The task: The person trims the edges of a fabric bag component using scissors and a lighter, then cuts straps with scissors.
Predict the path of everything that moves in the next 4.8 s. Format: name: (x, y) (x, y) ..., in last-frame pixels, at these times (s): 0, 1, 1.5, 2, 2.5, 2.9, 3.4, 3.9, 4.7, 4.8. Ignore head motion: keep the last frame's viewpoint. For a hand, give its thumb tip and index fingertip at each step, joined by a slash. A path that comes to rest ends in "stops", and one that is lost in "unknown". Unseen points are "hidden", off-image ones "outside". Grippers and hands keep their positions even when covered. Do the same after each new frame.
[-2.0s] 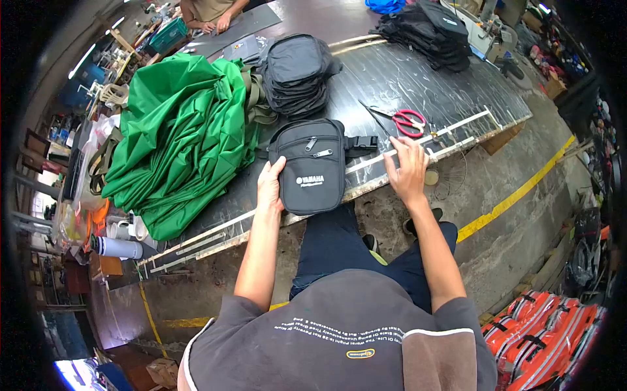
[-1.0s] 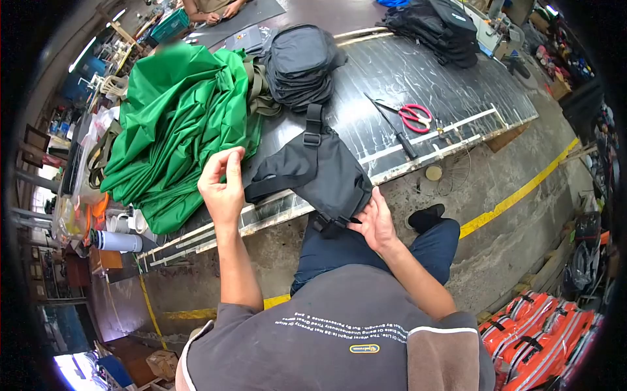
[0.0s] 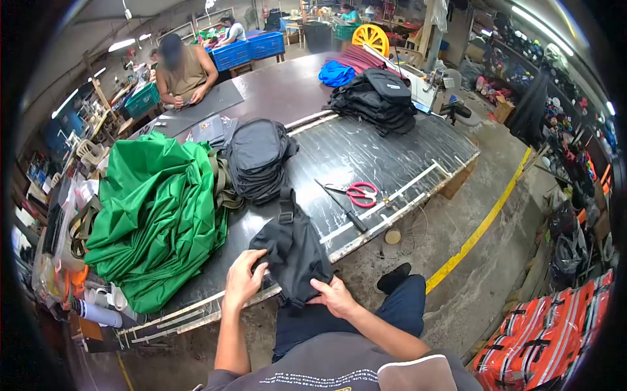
black Yamaha bag: (294, 254) (434, 43) (382, 91) (385, 85) stops
black fabric bag panel: (259, 146) (259, 146) (259, 146) (259, 146) (256, 141) (281, 253) (283, 251) (291, 252) (305, 253) (318, 261)
red-handled scissors: (355, 194) (355, 194) (355, 194) (355, 194) (355, 194) (355, 194) (353, 193) (357, 212) (370, 259) (364, 276)
long black-handled screwdriver: (346, 210) (346, 210) (346, 210) (344, 210) (404, 197) (399, 186) stops
left hand: (263, 266)/(263, 250) (328, 258)/(318, 237) (327, 257)/(318, 237) (302, 213)/(297, 198) (249, 161)/(251, 146) (276, 308)/(280, 294) (253, 218)/(242, 226) (262, 220)/(252, 219) (338, 232)/(337, 233) (348, 243)/(350, 238)
right hand: (313, 279)/(309, 271) (425, 41)/(427, 27) (397, 97)/(388, 83) (349, 234)/(354, 215) (408, 204)/(412, 193) (402, 197)/(407, 188) (353, 202)/(356, 191) (357, 219)/(365, 216) (359, 269)/(364, 264) (353, 277)/(355, 273)

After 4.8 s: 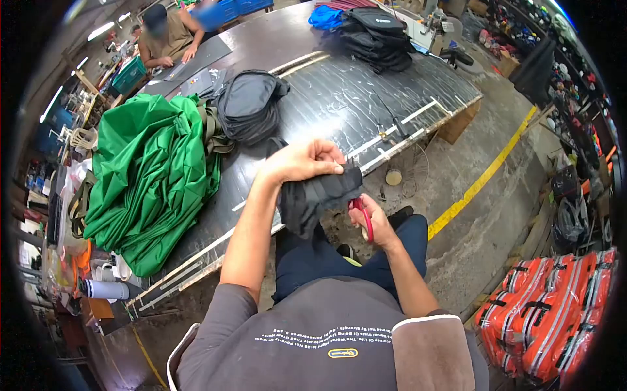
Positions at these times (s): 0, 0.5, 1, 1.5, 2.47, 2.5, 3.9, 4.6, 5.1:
black fabric bag panel: (312, 195) (313, 206) (314, 213) (313, 214) (302, 160) (302, 161) (297, 166) (289, 171) (231, 178)
red-handled scissors: (362, 211) (367, 226) (371, 229) (375, 208) (346, 205) (345, 207) (341, 221) (332, 221) (348, 215)
left hand: (340, 171)/(343, 166) (347, 187)/(354, 152) (351, 195)/(363, 158) (348, 198)/(358, 161) (311, 173)/(308, 159) (308, 172)/(306, 158) (308, 183)/(306, 179) (302, 187)/(300, 174) (276, 192)/(268, 184)
right hand: (349, 211)/(351, 207) (363, 229)/(360, 226) (360, 230)/(360, 227) (352, 215)/(360, 211) (335, 205)/(338, 205) (335, 207)/(338, 208) (330, 220)/(338, 226) (325, 218)/(329, 227) (340, 209)/(341, 223)

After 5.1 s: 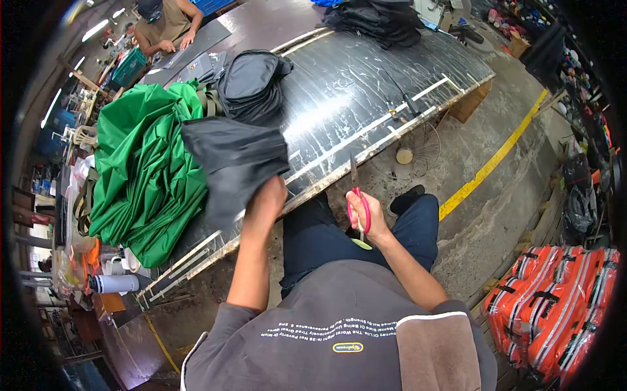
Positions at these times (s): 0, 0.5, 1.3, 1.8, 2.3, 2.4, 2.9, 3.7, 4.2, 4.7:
black fabric bag panel: (235, 161) (281, 150) (273, 130) (283, 120) (274, 153) (279, 162) (284, 186) (277, 182) stops
red-handled scissors: (358, 197) (355, 196) (339, 110) (366, 158) (391, 193) (388, 193) (376, 195) (376, 170) (362, 123) (362, 123)
small metal thread snips: (393, 111) (393, 111) (393, 111) (393, 111) (393, 111) (393, 111) (393, 111) (393, 111) (394, 123) (396, 135)
left hand: (281, 175)/(273, 167) (295, 174)/(282, 175) (323, 186)/(314, 194) (285, 112)/(272, 85) (255, 122)/(247, 126) (255, 132)/(244, 138) (315, 143)/(311, 121) (332, 151)/(329, 141) (332, 155)/(329, 151) (338, 156)/(334, 156)
right hand: (349, 192)/(350, 206) (334, 207)/(348, 202) (317, 114)/(333, 113) (344, 163)/(359, 157) (375, 196)/(378, 194) (371, 195)/(375, 193) (364, 197)/(366, 201) (362, 174)/(381, 179) (378, 104)/(385, 101) (401, 134)/(397, 134)

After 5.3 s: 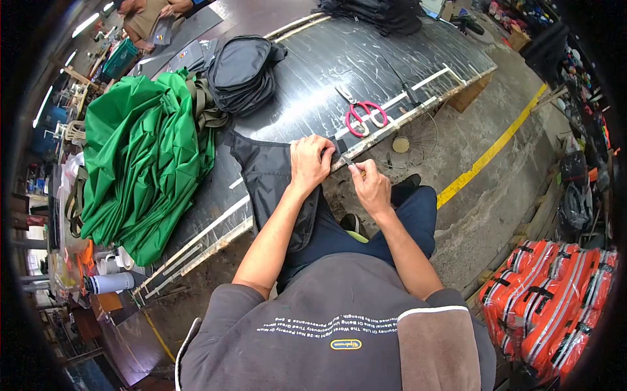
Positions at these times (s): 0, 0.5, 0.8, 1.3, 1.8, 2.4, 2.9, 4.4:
black fabric bag panel: (271, 177) (271, 177) (271, 177) (271, 178) (271, 179) (270, 178) (279, 191) (282, 150)
red-handled scissors: (361, 112) (361, 112) (361, 112) (361, 112) (361, 112) (361, 112) (361, 112) (365, 207)
small metal thread snips: (350, 162) (344, 159) (344, 159) (344, 155) (346, 157) (399, 99) stops
left hand: (332, 150)/(330, 147) (333, 146)/(330, 146) (333, 146)/(329, 146) (331, 145)/(328, 145) (332, 146)/(328, 146) (326, 143)/(314, 133) (348, 188)/(343, 186) (333, 170)/(334, 174)
right hand: (352, 168)/(361, 168) (347, 166)/(357, 165) (346, 165)/(355, 164) (342, 160)/(354, 158) (343, 160)/(353, 157) (394, 107)/(400, 99) (345, 154)/(344, 157) (356, 213)/(362, 213)

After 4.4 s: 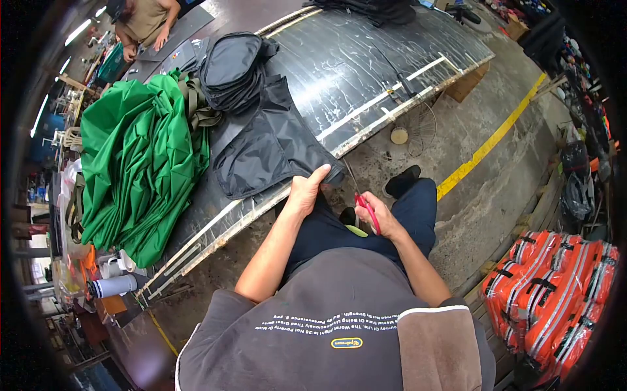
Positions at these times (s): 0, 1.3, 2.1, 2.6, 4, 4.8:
black fabric bag panel: (274, 147) (273, 147) (289, 141) (290, 138) (296, 114) (297, 113)
red-handled scissors: (362, 201) (363, 200) (380, 161) (378, 179) (357, 198) (353, 209)
left hand: (327, 165)/(329, 168) (329, 171)/(328, 177) (249, 177)/(242, 171) (344, 165)/(345, 167) (328, 154)/(321, 149) (305, 172)/(307, 177)
right hand: (352, 208)/(359, 208) (359, 197)/(361, 209) (356, 159)/(359, 156) (354, 184)/(359, 181) (348, 199)/(353, 209) (344, 216)/(359, 222)

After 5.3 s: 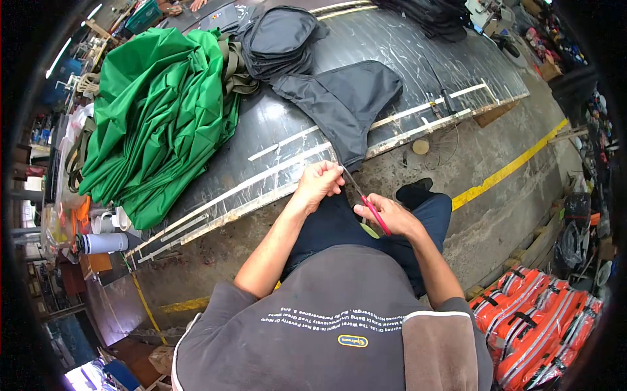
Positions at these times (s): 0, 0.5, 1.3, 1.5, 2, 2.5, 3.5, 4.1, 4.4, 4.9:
red-handled scissors: (367, 203) (362, 199) (360, 199) (360, 198) (418, 147) (414, 119) stops
small metal thread snips: (433, 104) (433, 104) (433, 104) (433, 104) (433, 104) (433, 101) (370, 153) (370, 162) (370, 163) (367, 168)
left hand: (340, 167)/(340, 173) (339, 167)/(340, 173) (341, 169)/(339, 175) (340, 171)/(338, 177) (313, 134)/(314, 120) (357, 137)/(355, 136) (348, 158)/(342, 145) (345, 155)/(345, 149) (347, 158)/(347, 148) (344, 153)/(342, 153)
right hand: (356, 208)/(369, 214) (350, 203)/(369, 211) (349, 203)/(369, 212) (348, 205)/(369, 212) (412, 156)/(421, 156) (429, 103)/(436, 99) (372, 159)/(380, 153) (370, 168)/(380, 162) (370, 169)/(379, 164) (366, 173)/(377, 169)

